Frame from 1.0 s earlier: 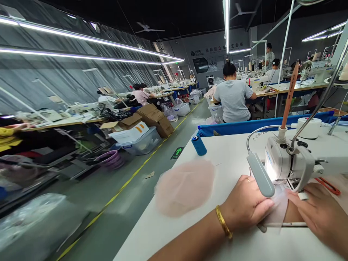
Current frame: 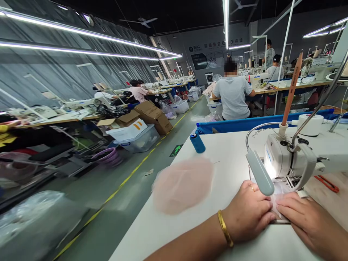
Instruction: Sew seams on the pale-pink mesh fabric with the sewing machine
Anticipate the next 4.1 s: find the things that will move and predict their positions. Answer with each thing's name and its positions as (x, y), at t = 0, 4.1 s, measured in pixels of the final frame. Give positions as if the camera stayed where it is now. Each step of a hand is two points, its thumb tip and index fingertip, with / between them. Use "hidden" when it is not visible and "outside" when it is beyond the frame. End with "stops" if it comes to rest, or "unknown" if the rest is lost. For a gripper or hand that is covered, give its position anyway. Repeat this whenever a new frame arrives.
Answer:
pale-pink mesh fabric piece with seams: (276, 204) (315, 239)
left hand: (276, 218)/(270, 214) outside/(300, 241)
right hand: (292, 213)/(276, 212) outside

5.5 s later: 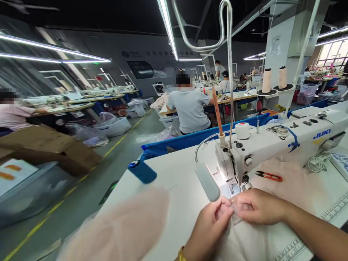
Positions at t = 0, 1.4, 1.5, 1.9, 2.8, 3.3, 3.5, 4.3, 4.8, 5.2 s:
pale-pink mesh fabric piece with seams: (239, 225) (239, 227) (239, 227) (241, 222) (244, 215) (243, 215) (241, 219) (241, 200) (243, 210) (240, 210)
left hand: (236, 208)/(230, 211) (240, 215)/(234, 211) (241, 214)/(235, 215) (238, 213)/(233, 213) (241, 215)/(238, 209) (248, 233)/(239, 211) (241, 244)/(236, 228) (239, 207)/(241, 210) (237, 229)/(241, 232) (235, 215)/(237, 216)
right hand: (242, 217)/(246, 216) (238, 208)/(242, 218) (238, 208)/(243, 218) (240, 203)/(247, 212) (246, 198)/(239, 199) (247, 204)/(240, 201) (251, 228)/(243, 216) (244, 194)/(251, 209) (248, 217)/(253, 225) (247, 212)/(243, 209)

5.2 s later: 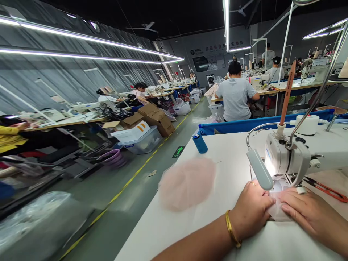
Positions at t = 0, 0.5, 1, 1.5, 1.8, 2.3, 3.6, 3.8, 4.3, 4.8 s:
pale-pink mesh fabric piece with seams: (277, 205) (277, 191) (279, 203) (278, 204) (278, 202) (277, 200) (276, 207) (276, 207) (278, 206) (279, 203)
left hand: (270, 207)/(272, 209) (269, 192)/(273, 202) (268, 215)/(274, 217) (270, 209)/(273, 213) (267, 206)/(271, 212) (267, 204)/(269, 210) (284, 245)/(264, 220) (273, 218)/(268, 212) (273, 218)/(269, 216) (269, 207)/(271, 209)
right hand: (285, 210)/(279, 206) (284, 191)/(279, 194) (288, 215)/(292, 224) (292, 209)/(278, 208) (290, 209)/(279, 209) (290, 207)/(277, 205) (288, 210)/(274, 205) (288, 210)/(277, 212) (290, 208)/(284, 215) (293, 205)/(277, 202)

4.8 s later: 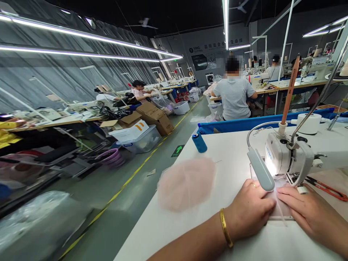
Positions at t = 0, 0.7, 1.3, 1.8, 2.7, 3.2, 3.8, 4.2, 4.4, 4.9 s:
pale-pink mesh fabric piece with seams: (279, 202) (277, 200) (274, 197) (268, 190) (267, 215) (273, 205) (274, 208) stops
right hand: (293, 204)/(277, 202) (293, 208)/(277, 207) (291, 202)/(275, 198) (290, 198)/(275, 189) (277, 254)/outside (281, 204)/(278, 208) (280, 207)/(277, 210) (281, 205)/(276, 203) stops

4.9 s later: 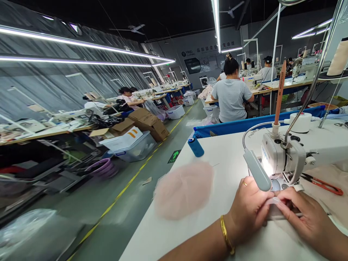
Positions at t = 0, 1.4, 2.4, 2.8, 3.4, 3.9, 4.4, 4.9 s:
pale-pink mesh fabric piece with seams: (274, 207) (274, 213) (277, 217) (278, 219) (279, 213) (279, 204) (275, 203) (283, 198)
right hand: (280, 204)/(277, 204) (282, 205)/(280, 212) unknown

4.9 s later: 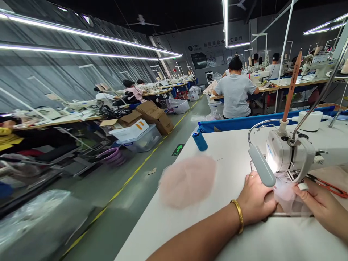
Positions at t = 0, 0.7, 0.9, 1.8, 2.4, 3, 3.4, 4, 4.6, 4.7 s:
pale-pink mesh fabric piece with seams: (285, 196) (280, 202) (280, 200) (277, 200) (275, 195) (271, 197) (276, 198) (276, 196) (276, 192) (274, 192)
left hand: (274, 199)/(274, 195) (274, 210)/(275, 214) (274, 209)/(276, 212) (269, 196)/(268, 201) (268, 191)/(267, 182) (282, 233)/(268, 210) (274, 215)/(264, 210) (279, 221)/(273, 212) (277, 211)/(275, 202) (275, 208)/(275, 203)
right hand: (294, 188)/(288, 194) (288, 235)/(286, 221) (287, 230)/(286, 220) (283, 212)/(279, 202) (285, 203)/(277, 191) (284, 209)/(272, 198) (292, 207)/(281, 206) (291, 205)/(277, 200) (292, 200)/(275, 194) (292, 201)/(275, 195)

